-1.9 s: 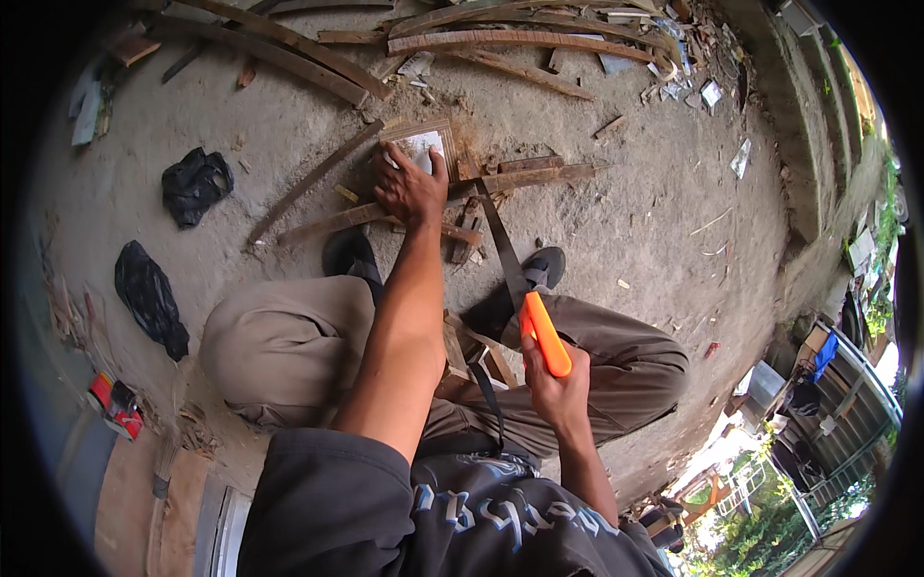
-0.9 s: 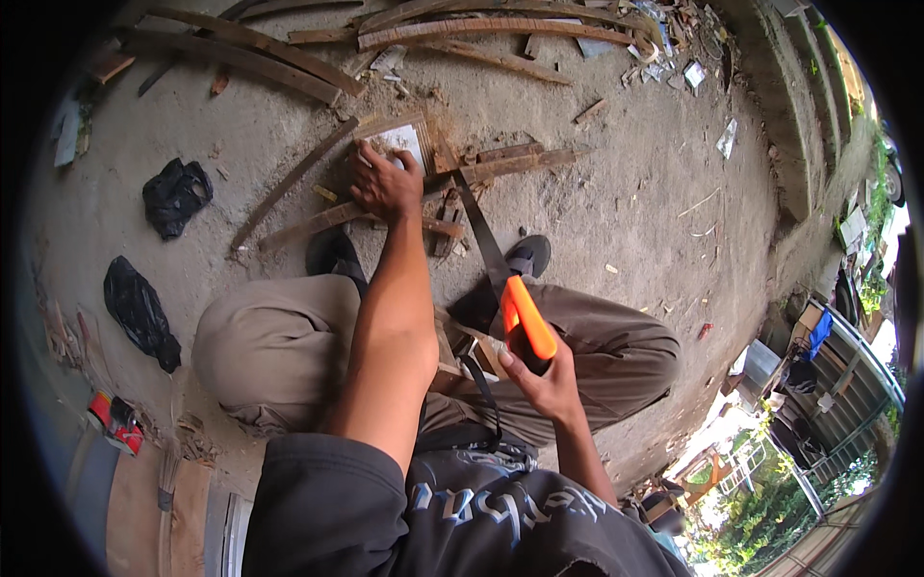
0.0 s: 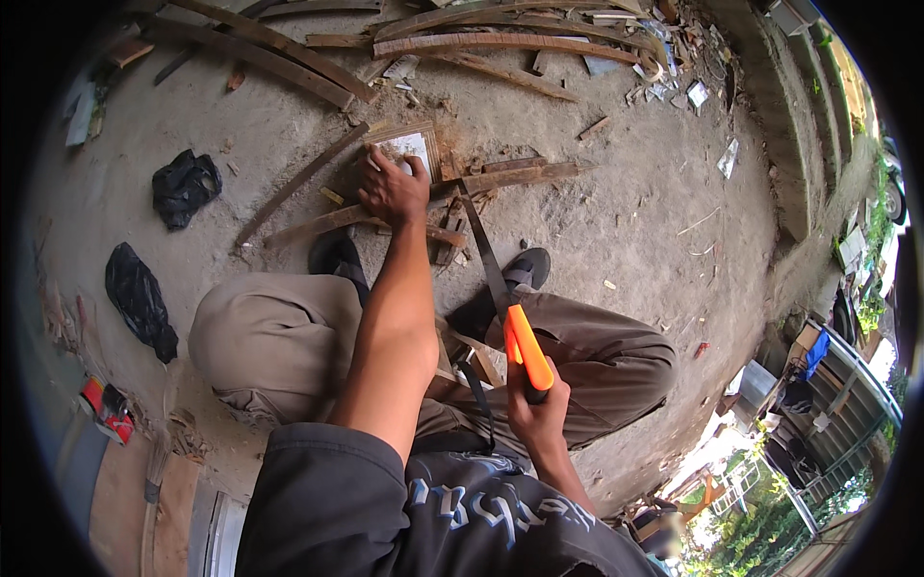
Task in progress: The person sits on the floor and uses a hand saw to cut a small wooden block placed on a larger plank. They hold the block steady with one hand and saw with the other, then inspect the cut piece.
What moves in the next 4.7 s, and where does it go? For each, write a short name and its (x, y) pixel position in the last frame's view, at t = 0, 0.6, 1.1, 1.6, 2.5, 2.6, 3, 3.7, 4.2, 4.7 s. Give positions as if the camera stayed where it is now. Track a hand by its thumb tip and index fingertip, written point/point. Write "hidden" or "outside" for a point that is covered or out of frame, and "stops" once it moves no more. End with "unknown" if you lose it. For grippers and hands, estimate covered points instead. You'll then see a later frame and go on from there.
hand saw with orange handle: (502, 293) (498, 274) (487, 302) (486, 281) (492, 278) (490, 273) (488, 273) (495, 282) (490, 294) (504, 313)
long curved wooden slat: (423, 195) (422, 174) (422, 196) (423, 200) (425, 197) (422, 199) (424, 198) (424, 195) stops
left hand: (405, 158)/(369, 146) (397, 147)/(372, 152) (416, 156)/(380, 131) stops
right hand: (503, 353)/(515, 357) (500, 345)/(502, 358) (481, 373)/(485, 384) (481, 351)/(482, 362) (487, 345)/(489, 359) (486, 337)/(488, 351) (484, 339)/(484, 352) (491, 353)/(491, 369) (488, 364)/(492, 371) (500, 380)/(505, 390)

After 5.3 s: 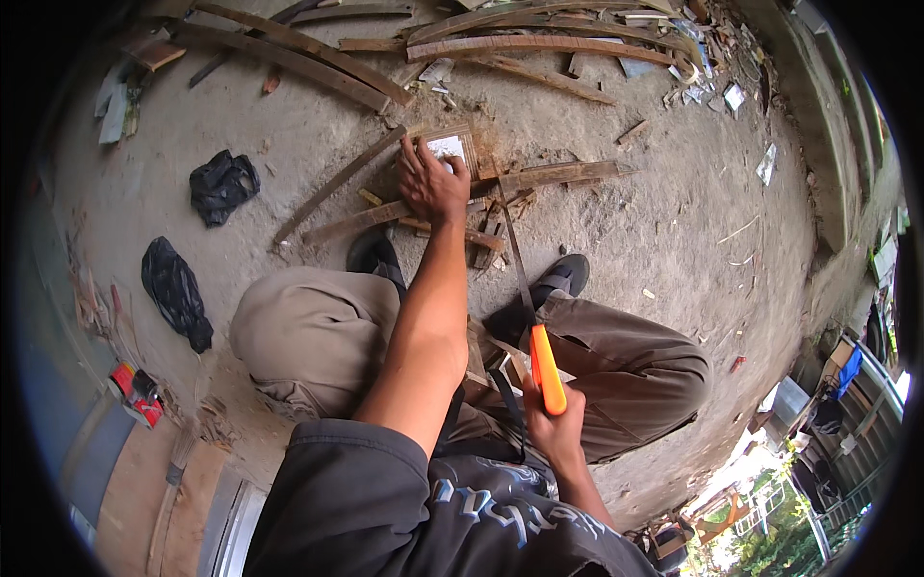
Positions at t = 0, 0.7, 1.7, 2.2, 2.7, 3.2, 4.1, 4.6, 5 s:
hand saw with orange handle: (531, 306) (531, 300) (520, 280) (539, 327) (535, 275) (527, 292) (550, 277) (618, 267) (625, 175)
right hand: (528, 371)/(531, 384) (529, 368)/(531, 378) (521, 350)/(526, 363) (535, 392)/(536, 397) (534, 350)/(536, 365) (527, 363)/(530, 373) (561, 340)/(561, 356) (615, 378)/(613, 383) (655, 270)/(663, 272)

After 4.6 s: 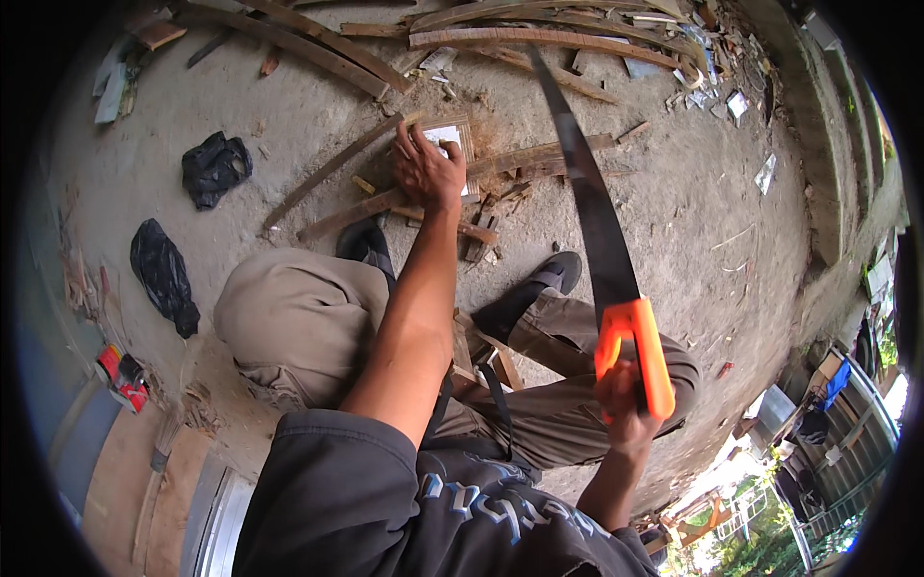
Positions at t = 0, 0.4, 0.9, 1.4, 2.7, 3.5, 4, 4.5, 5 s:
hand saw with orange handle: (612, 267) (623, 173) (537, 265) (528, 297) (527, 293) (531, 309) (533, 324) (539, 322) (543, 324)
left hand: (440, 143)/(415, 127) (444, 142)/(420, 126) (440, 142)/(417, 121) (461, 155)/(456, 148) (458, 162)/(434, 124) stops
right hand: (605, 379)/(603, 383) (650, 271)/(658, 274) (537, 343)/(543, 354) (526, 371)/(533, 383) (522, 359)/(524, 368) (528, 379)/(530, 389) (529, 392)/(532, 402) (538, 385)/(541, 400) (543, 388)/(545, 399)

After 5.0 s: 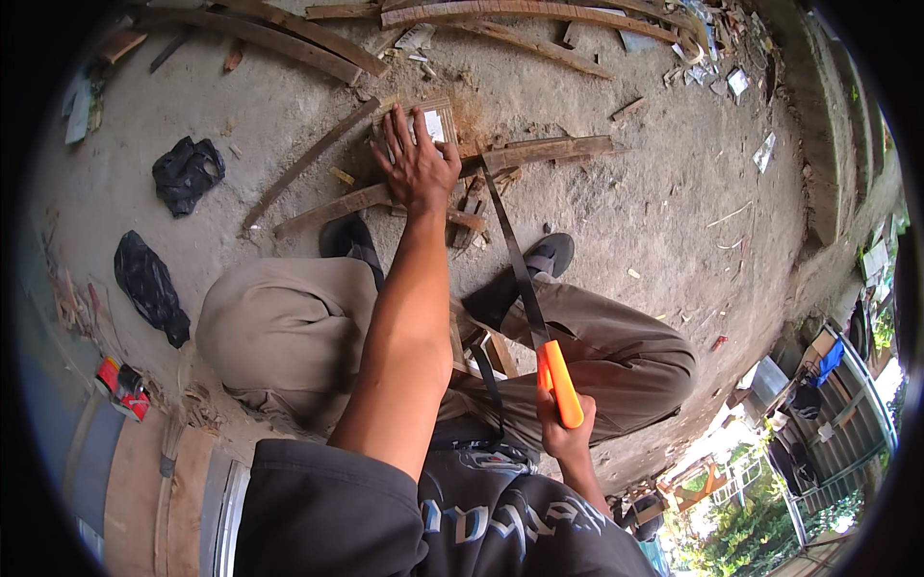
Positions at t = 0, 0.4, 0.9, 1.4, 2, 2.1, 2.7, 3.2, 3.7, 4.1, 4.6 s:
hand saw with orange handle: (536, 320) (533, 311) (506, 258) (504, 270) (537, 308) (527, 292) (502, 201) (493, 255) (487, 258) (474, 248) (489, 240)
long curved wooden slat: (442, 173) (444, 171) (440, 153) (436, 163) (443, 169) (442, 172) (451, 152) (435, 184) (439, 177) (432, 166) (438, 168)
left hand: (442, 141)/(417, 107) (441, 139)/(414, 105) (437, 117)/(412, 95) (401, 111)/(365, 108) (412, 109)/(367, 118) (416, 112)/(369, 121) (414, 108)/(370, 119) (428, 120)/(368, 119) (432, 115)/(375, 105) (402, 130)/(370, 105) (431, 120)/(403, 101)
right hand: (537, 385)/(538, 396) (530, 376)/(532, 386) (499, 320)/(501, 325) (494, 332)/(499, 346) (544, 378)/(542, 383) (533, 350)/(535, 360) (505, 257)/(514, 287) (485, 303)/(488, 328) (472, 304)/(475, 324) (454, 293)/(461, 311) (477, 285)/(487, 308)

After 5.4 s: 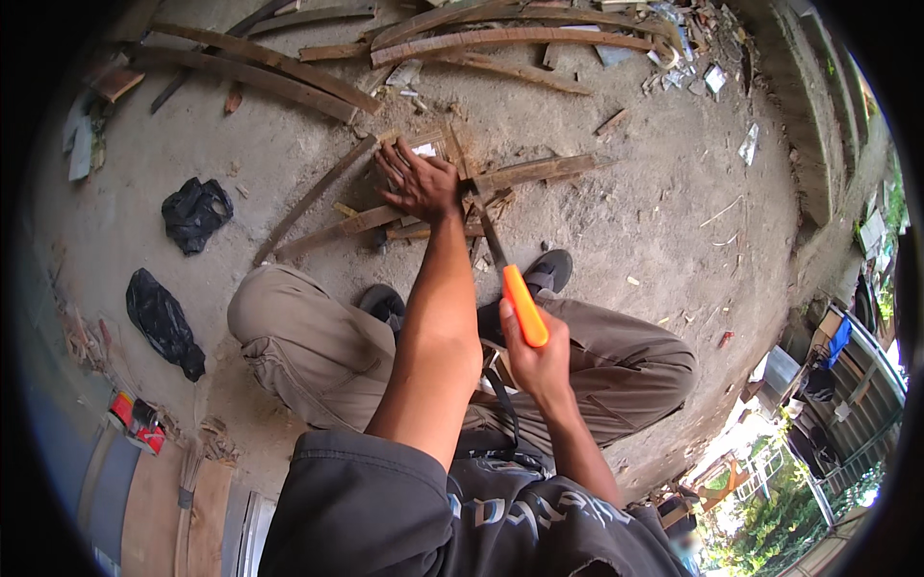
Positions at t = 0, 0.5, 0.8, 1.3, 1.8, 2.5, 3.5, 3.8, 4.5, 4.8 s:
hand saw with orange handle: (502, 261) (499, 279) (498, 256) (493, 253) (483, 244) (484, 258) (496, 250) (523, 313) (497, 249) (522, 300)
right hand: (505, 319)/(514, 338) (502, 333)/(510, 349) (501, 319)/(508, 333) (492, 305)/(505, 323) (478, 299)/(489, 309) (479, 308)/(488, 316) (497, 299)/(504, 309) (527, 369)/(528, 372) (502, 309)/(509, 319) (523, 355)/(527, 358)

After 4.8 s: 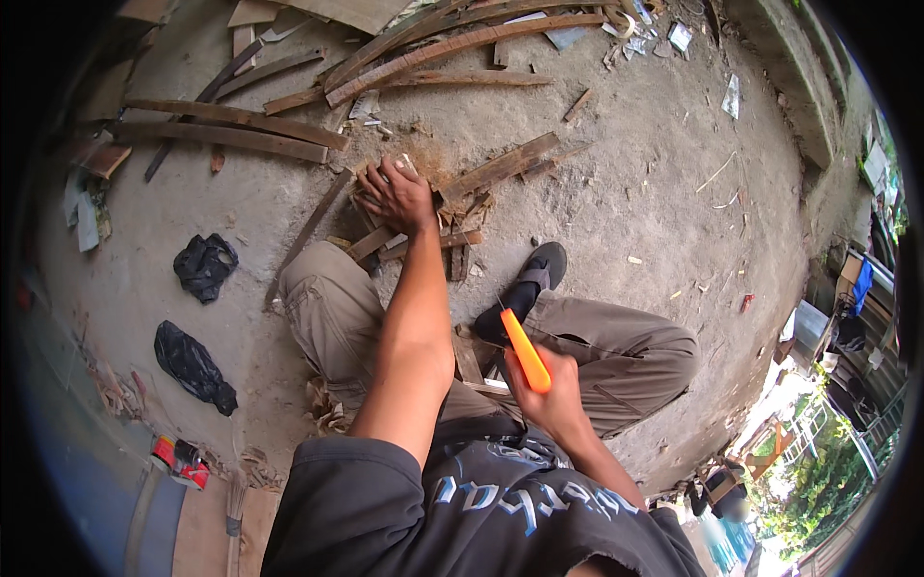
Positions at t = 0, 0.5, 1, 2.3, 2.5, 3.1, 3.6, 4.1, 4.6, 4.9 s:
hand saw with orange handle: (498, 299) (494, 275) (460, 236) (482, 257) (481, 258) (514, 327) (510, 322) (475, 250) (472, 239) (506, 297)
left hand: (397, 162)/(386, 156) (398, 164)/(387, 155) (399, 169)/(390, 161) (405, 164)/(391, 150) (408, 168)/(393, 151) (416, 169)/(395, 149) (420, 179)/(394, 155) (414, 171)/(394, 151) stops
right hand: (505, 351)/(512, 354) (508, 323)/(514, 330) (477, 288)/(492, 302) (488, 299)/(498, 309) (487, 303)/(498, 313) (523, 377)/(531, 387) (514, 379)/(526, 390) (483, 316)/(496, 303) (484, 301)/(501, 303) (524, 364)/(533, 359)

